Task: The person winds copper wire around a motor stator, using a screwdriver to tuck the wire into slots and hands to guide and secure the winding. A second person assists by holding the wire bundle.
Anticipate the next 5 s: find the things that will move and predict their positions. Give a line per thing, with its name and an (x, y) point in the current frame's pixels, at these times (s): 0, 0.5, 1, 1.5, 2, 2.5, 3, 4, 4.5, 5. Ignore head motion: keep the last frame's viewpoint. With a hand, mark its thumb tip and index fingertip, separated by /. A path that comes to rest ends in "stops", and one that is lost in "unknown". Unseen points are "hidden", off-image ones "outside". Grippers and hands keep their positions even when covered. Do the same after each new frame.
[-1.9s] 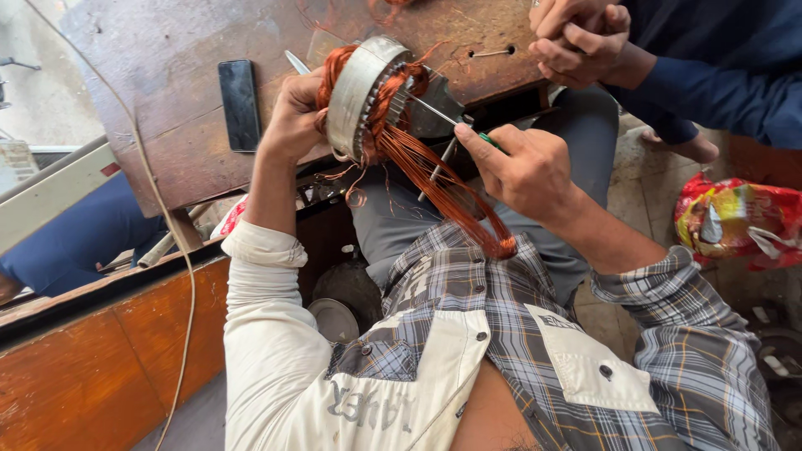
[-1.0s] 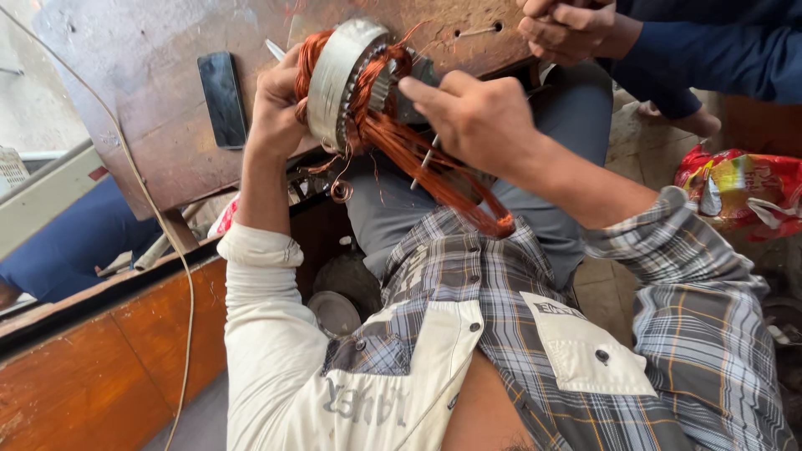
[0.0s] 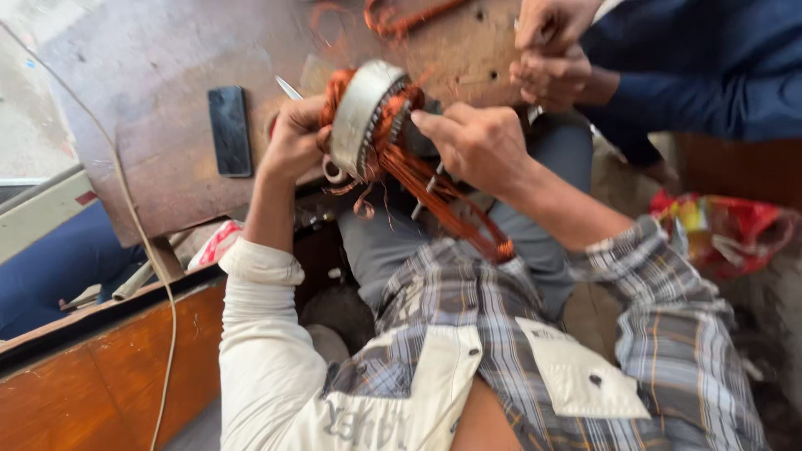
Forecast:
green-handled screwdriver: (471, 114) (523, 103) (433, 77) stops
motor stator with copper windings: (368, 120) (372, 121) (371, 132) (380, 118) (385, 123) (385, 126) (385, 119) stops
left hand: (337, 134)/(355, 113) (345, 141)/(357, 124) (349, 141)/(356, 117) (347, 146)/(362, 119) (383, 138)/(395, 98) (364, 127)/(373, 98) (370, 141)/(383, 108) (372, 140)/(381, 96) (378, 140)/(381, 111) (381, 142)/(377, 118)
right hand: (436, 120)/(419, 109) (508, 113)/(511, 104) (440, 149)/(442, 126) (407, 152)/(406, 134) (415, 152)/(416, 140) (414, 150)/(416, 139) (414, 149)/(412, 136) stops

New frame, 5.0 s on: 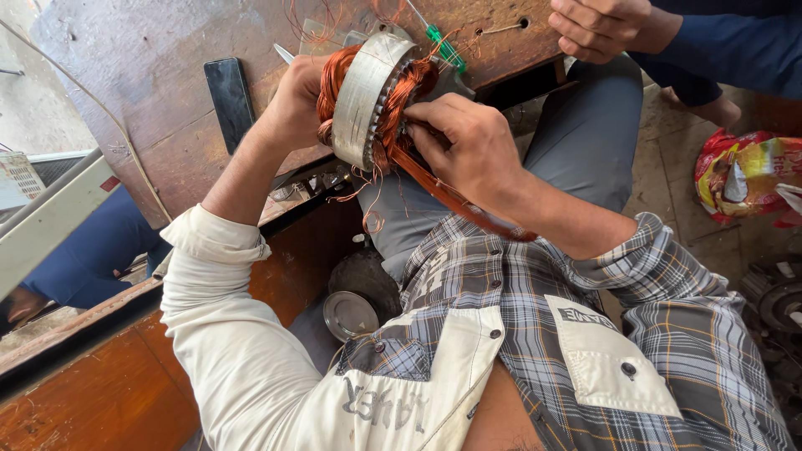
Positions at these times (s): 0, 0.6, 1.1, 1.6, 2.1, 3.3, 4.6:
motor stator with copper windings: (373, 99) (377, 100) (380, 96) (376, 92) (356, 105) (287, 172) (287, 172)
left hand: (374, 119)/(368, 91) (372, 122)/(378, 77) (364, 106)/(372, 77) (366, 112)/(364, 86) (376, 112)/(378, 67) (293, 110)/(276, 101) (307, 100)/(297, 93)
right hand: (413, 128)/(411, 109) (415, 129)/(420, 121) (416, 126)/(418, 119) (419, 125)/(422, 116) (409, 131)/(409, 121) (473, 136)/(467, 118) (474, 168)/(477, 154)

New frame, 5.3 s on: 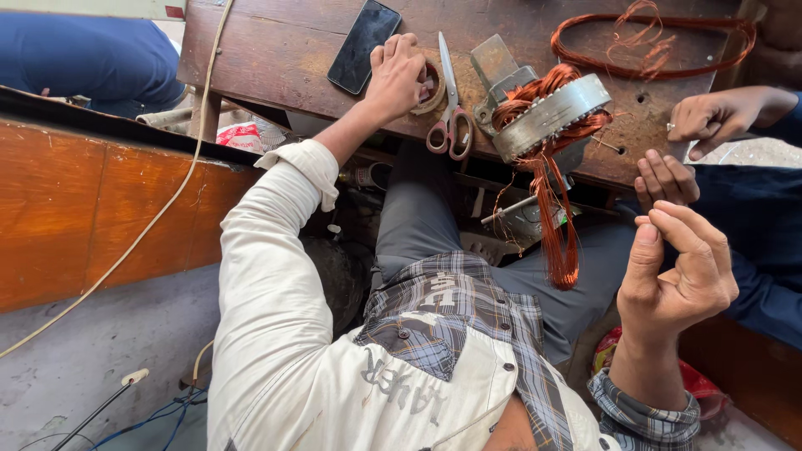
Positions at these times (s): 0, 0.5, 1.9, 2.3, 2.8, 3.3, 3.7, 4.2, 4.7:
motor stator with copper windings: (551, 116) (551, 116) (527, 140) (539, 139) (545, 138) (535, 144) (541, 142) stops
small white insulation piece: hidden (418, 97) (552, 172) hidden hidden hidden hidden hidden hidden
left hand: (419, 88)/(418, 74) (428, 141)/(433, 122) (509, 133)/(538, 66) (525, 148)/(570, 91) (519, 158)/(574, 93) (513, 154)/(554, 99) (514, 155)/(561, 100) (521, 139)/(568, 91) (532, 125)/(568, 80)
right hand: (649, 217)/(656, 212) (576, 249)/(584, 237) (550, 181)/(560, 171) (548, 177)/(556, 173) (548, 178)/(555, 174) (553, 180)/(563, 180) (548, 182)/(560, 177) (550, 193)/(558, 170) (553, 202)/(583, 175)

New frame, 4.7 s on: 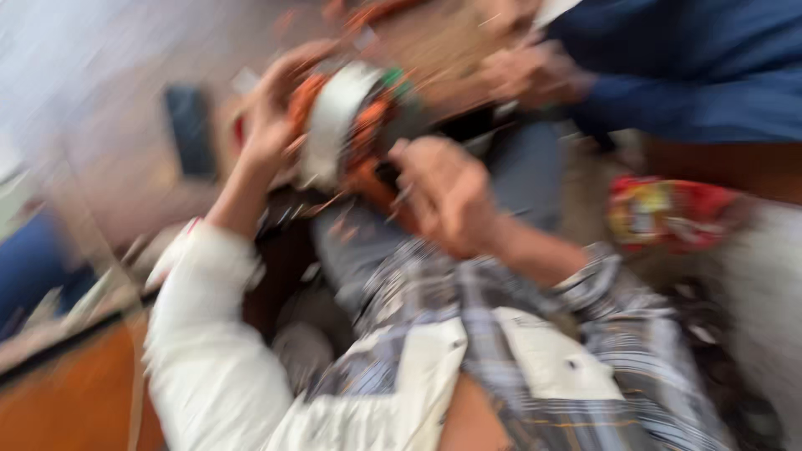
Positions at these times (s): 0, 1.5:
motor stator with copper windings: (341, 123) (292, 112)
left hand: (324, 120)/(319, 50) (330, 70)/(338, 24)
right hand: (389, 180)/(385, 144) (640, 130)/(801, 97)

